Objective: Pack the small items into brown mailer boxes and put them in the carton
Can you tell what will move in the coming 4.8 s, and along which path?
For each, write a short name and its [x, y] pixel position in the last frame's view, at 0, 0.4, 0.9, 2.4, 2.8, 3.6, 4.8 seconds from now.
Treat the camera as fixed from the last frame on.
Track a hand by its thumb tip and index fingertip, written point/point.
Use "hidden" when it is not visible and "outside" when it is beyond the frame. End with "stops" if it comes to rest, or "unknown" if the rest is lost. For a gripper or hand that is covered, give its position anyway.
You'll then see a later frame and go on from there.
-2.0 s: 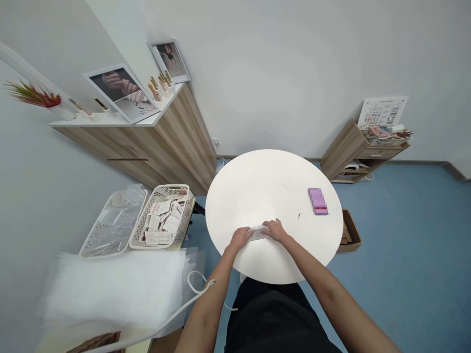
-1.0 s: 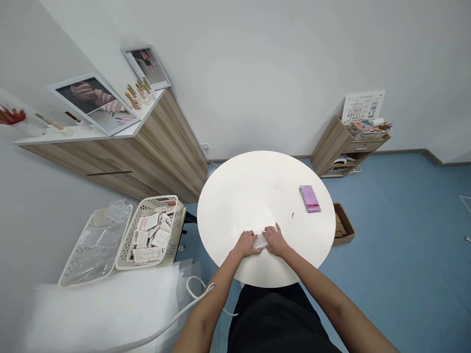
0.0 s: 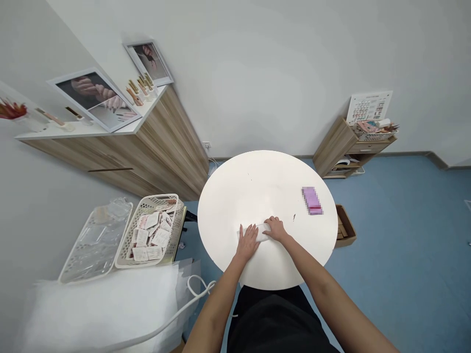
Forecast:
left hand: [258, 240]/[260, 228] [256, 244]/[260, 230] [255, 238]/[257, 238] [254, 255]/[261, 240] [249, 255]/[258, 236] [245, 241]/[243, 241] [261, 245]/[266, 232]
right hand: [263, 231]/[264, 224] [263, 241]/[258, 229] [262, 237]/[261, 234] [265, 246]/[260, 231] [271, 239]/[263, 231] [267, 241]/[260, 233] [270, 243]/[260, 231]

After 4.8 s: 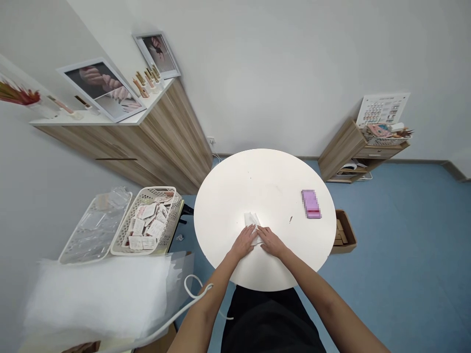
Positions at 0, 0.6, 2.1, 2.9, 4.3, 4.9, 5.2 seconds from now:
small white foam-wrapped packet: [255, 233] [250, 216] stops
brown cardboard mailer box: hidden hidden outside outside [195, 263] [279, 239] [277, 240]
left hand: [253, 245]/[259, 233] [248, 218]/[249, 217] outside outside [190, 286]/[201, 265] [265, 260]/[273, 252] [257, 265]/[265, 253]
right hand: [263, 244]/[254, 231] [253, 220]/[255, 220] [155, 322]/[150, 314] outside [227, 255]/[208, 249] [289, 254]/[277, 248] [284, 262]/[277, 255]

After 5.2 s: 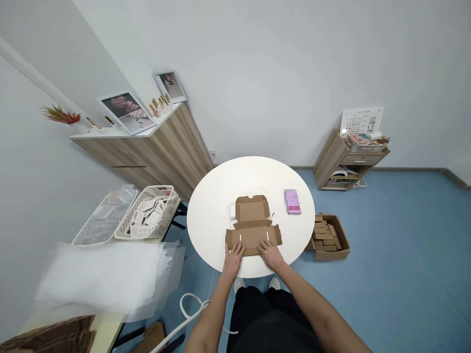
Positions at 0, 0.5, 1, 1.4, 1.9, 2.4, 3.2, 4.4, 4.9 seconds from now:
left hand: [237, 254]/[246, 245] [252, 248]/[258, 240] [252, 246]/[260, 244] [255, 242]/[257, 231] [255, 242]/[252, 222] [256, 243]/[253, 223] [253, 243]/[252, 224] [240, 232]/[239, 224] [244, 236]/[245, 239]
right hand: [262, 252]/[256, 246] [260, 243]/[259, 246] [266, 215]/[270, 211] [265, 220]/[264, 220] [268, 229]/[266, 231] [267, 238]/[270, 242] [273, 228]/[273, 237] [261, 248]/[258, 221] [260, 249]/[256, 222]

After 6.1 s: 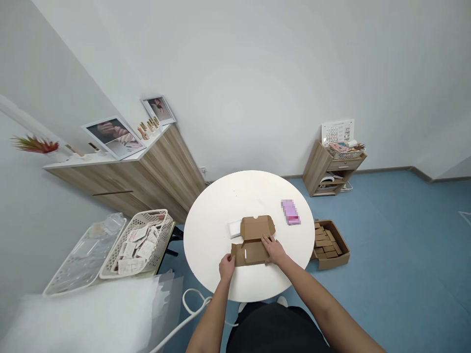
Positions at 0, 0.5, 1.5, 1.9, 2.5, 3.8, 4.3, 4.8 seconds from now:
small white foam-wrapped packet: [235, 228] [235, 228] [235, 228] [236, 229] [235, 236] [254, 244] stops
brown cardboard mailer box: [256, 243] [258, 241] [260, 240] [259, 231] [257, 225] [254, 235] stops
left hand: [233, 256]/[235, 256] [245, 250]/[245, 253] [246, 251]/[248, 250] [233, 230]/[229, 225] [236, 236]/[233, 232] [242, 229]/[236, 220] [239, 221]/[234, 217] [241, 227]/[241, 224]

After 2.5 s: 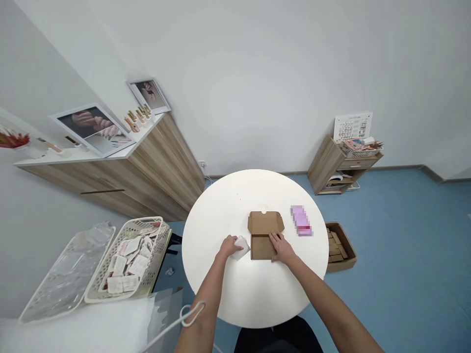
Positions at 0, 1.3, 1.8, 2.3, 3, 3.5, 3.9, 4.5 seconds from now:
small white foam-wrapped packet: [240, 247] [263, 262] [263, 262] [263, 262] hidden hidden hidden hidden
brown cardboard mailer box: [264, 236] [261, 250] [261, 248] [263, 253] [266, 263] [266, 270] [265, 263] [262, 258]
left hand: [241, 248]/[238, 243] [249, 243]/[241, 232] [245, 233]/[239, 227] [248, 241]/[248, 237] [250, 282]/[252, 262] [255, 291]/[253, 272] [247, 260]/[246, 264] [245, 262]/[247, 256]
right hand: [273, 263]/[267, 233] [278, 233]/[280, 231] [268, 225]/[273, 225] unknown

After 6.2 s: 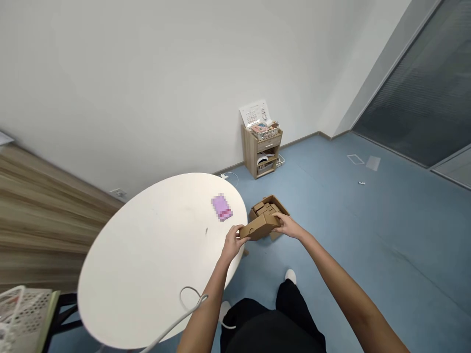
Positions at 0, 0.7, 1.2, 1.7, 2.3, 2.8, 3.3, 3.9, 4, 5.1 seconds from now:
brown cardboard mailer box: [258, 227] [281, 217] [271, 221] [271, 222] [276, 222] hidden hidden hidden hidden hidden
left hand: [249, 237]/[246, 228] [279, 225]/[275, 218] [268, 224]/[266, 222] [270, 225]/[266, 224] [275, 232]/[274, 228] [230, 299]/[227, 292] outside outside outside outside
right hand: [273, 230]/[269, 218] [290, 217]/[283, 213] [277, 220]/[275, 218] [274, 222]/[273, 219] [278, 224]/[275, 223] [249, 251]/[246, 254] outside outside outside outside

